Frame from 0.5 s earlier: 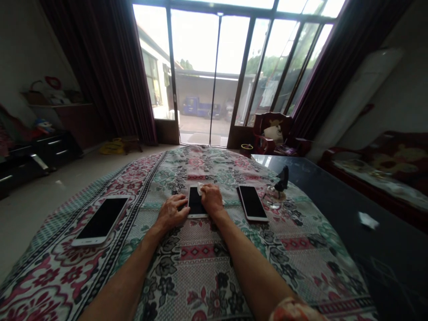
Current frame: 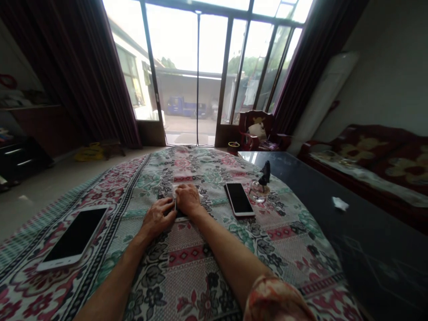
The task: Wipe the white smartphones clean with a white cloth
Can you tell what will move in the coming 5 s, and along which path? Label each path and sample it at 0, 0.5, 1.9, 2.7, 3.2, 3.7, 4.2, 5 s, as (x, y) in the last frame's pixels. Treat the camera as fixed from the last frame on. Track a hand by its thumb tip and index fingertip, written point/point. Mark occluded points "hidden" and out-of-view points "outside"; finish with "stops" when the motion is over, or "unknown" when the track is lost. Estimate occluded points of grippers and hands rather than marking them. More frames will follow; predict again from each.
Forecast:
small white cloth: (175, 193) (185, 189) (187, 191) (177, 201) (191, 196) (188, 197) (184, 200) (190, 197)
right hand: (177, 195)/(175, 196) (188, 192)/(185, 194) (190, 193)/(187, 196) (179, 204)/(177, 206) (194, 199)/(190, 199) (191, 201)/(188, 201) (187, 204)/(184, 206) (192, 199)/(189, 202)

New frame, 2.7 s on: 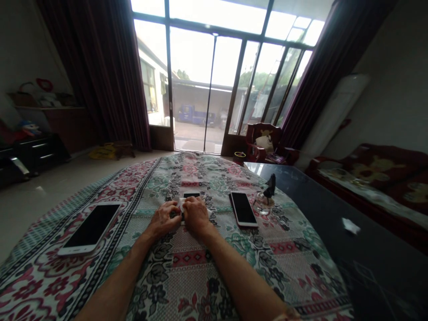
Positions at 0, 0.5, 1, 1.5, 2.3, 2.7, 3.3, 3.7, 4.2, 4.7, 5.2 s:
small white cloth: (183, 205) (196, 201) (194, 202) (190, 205) (195, 202) (191, 206) (191, 211) (182, 216) (193, 212) (195, 200) (191, 200)
left hand: (180, 216)/(181, 215) (180, 220)/(180, 215) (181, 221)/(180, 214) (178, 212)/(179, 210) (180, 216)/(180, 214) (180, 217)/(180, 214) (178, 219)/(180, 215) (178, 220)/(180, 215) (179, 221)/(180, 215) (173, 204)/(175, 202) (179, 197)/(180, 198)
right hand: (185, 207)/(183, 210) (200, 204)/(195, 204) (197, 206)/(194, 206) (192, 208)/(190, 210) (198, 204)/(194, 206) (196, 210)/(193, 211) (197, 214)/(194, 215) (185, 218)/(184, 220) (199, 213)/(195, 216) (197, 204)/(194, 207) (194, 205)/(189, 202)

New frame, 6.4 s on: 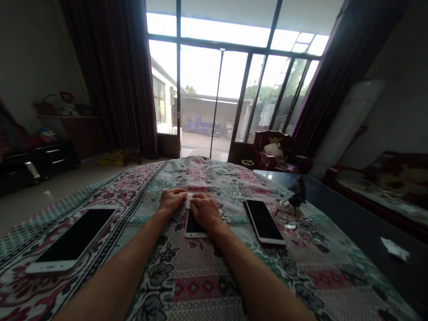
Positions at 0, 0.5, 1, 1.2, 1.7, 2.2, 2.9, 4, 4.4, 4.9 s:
small white cloth: (189, 200) (192, 197) (188, 199) (196, 199) (192, 199) (192, 200) (189, 203) (194, 203) (204, 198) (207, 199)
left hand: (185, 195)/(187, 193) (185, 194)/(185, 191) (186, 196)/(186, 192) (187, 195)/(186, 192) (189, 197)/(190, 192) (190, 200)/(193, 193) (171, 188)/(179, 185) (180, 193)/(188, 200) (184, 197)/(191, 202) (185, 201)/(191, 204)
right hand: (191, 204)/(188, 205) (196, 200)/(192, 203) (191, 202)/(189, 206) (199, 201)/(196, 204) (196, 203)/(191, 205) (195, 204)/(192, 207) (193, 205)/(188, 209) (198, 205)/(194, 209) (209, 201)/(204, 204) (211, 202)/(206, 205)

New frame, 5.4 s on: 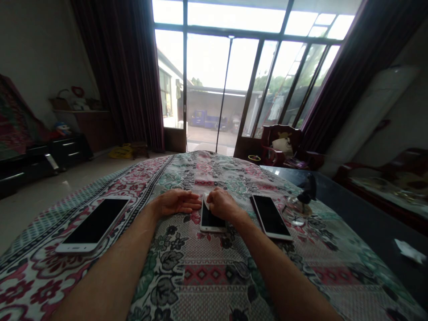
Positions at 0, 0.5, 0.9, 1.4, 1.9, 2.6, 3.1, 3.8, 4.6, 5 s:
small white cloth: (207, 202) (205, 206) (200, 216) (208, 221) (219, 216) (212, 211) (210, 193) (205, 196) (214, 191) (220, 186)
left hand: (193, 194)/(198, 197) (193, 194)/(198, 198) (193, 195)/(199, 198) (193, 194)/(199, 198) (193, 195)/(199, 198) (193, 194)/(199, 198) (194, 194)/(199, 198) (194, 194)/(199, 198) (204, 204)/(203, 192) (225, 210)/(207, 185)
right hand: (211, 203)/(208, 205) (210, 207)/(209, 210) (209, 218)/(207, 221) (218, 223)/(213, 225) (227, 217)/(224, 219) (220, 212)/(215, 212) (216, 195)/(211, 199) (211, 199)/(206, 202) (219, 195)/(214, 191) (225, 189)/(220, 185)

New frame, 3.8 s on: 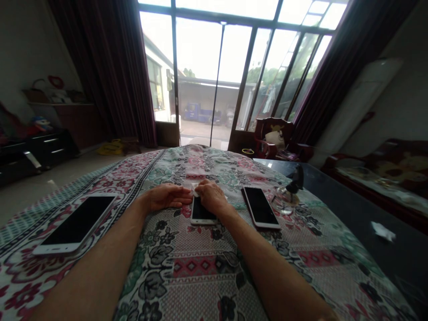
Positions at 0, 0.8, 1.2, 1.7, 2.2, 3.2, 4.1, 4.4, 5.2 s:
white smartphone: (204, 206) (204, 206) (204, 207) (203, 206) (199, 200) (189, 184) (178, 184) stops
small white cloth: (196, 190) (205, 184) (212, 180) (210, 185) (209, 188) (203, 177) (193, 177) (192, 180) (195, 182)
left hand: (184, 189)/(190, 192) (195, 198)/(194, 186) (216, 203)/(198, 179) (213, 210)/(205, 181) (207, 204)/(206, 193) (193, 190)/(194, 170) (179, 190)/(190, 172) (177, 190)/(189, 172) (176, 194)/(190, 175)
right hand: (202, 193)/(197, 196) (210, 189)/(205, 185) (217, 183)/(212, 179) (215, 193)/(210, 191) (214, 192)/(206, 189) (208, 181)/(201, 182) (197, 174)/(195, 172) (197, 177)/(192, 178) (202, 178)/(197, 180)

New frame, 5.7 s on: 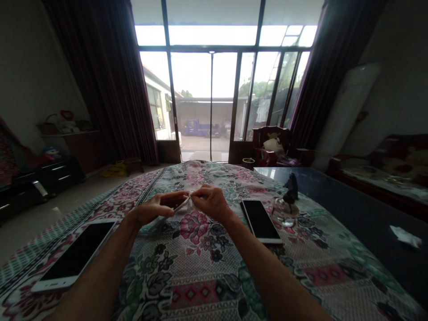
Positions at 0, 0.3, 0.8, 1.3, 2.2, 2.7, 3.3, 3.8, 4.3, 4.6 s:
white smartphone: (171, 207) (169, 206) (169, 207) (170, 208) (173, 216) (178, 218) (187, 226) (194, 225) (193, 225) (192, 222)
small white cloth: (188, 202) (185, 202) (185, 202) (184, 201) (205, 196) (202, 211) (203, 212) (201, 195) (206, 202) (207, 203)
left hand: (172, 214)/(186, 194) (172, 212)/(184, 193) (173, 211)/(184, 193) (172, 211)/(184, 192) (184, 215)/(189, 199) (190, 216)/(190, 199) (168, 230)/(178, 205) (183, 236)/(184, 206) (187, 240)/(200, 214) (190, 239)/(202, 212)
right hand: (194, 197)/(189, 199) (191, 197)/(187, 200) (192, 197)/(188, 199) (191, 196)/(187, 199) (209, 193)/(206, 194) (208, 215)/(207, 218) (210, 215)/(204, 216) (207, 199)/(200, 195) (211, 202)/(209, 208) (208, 206)/(209, 209)

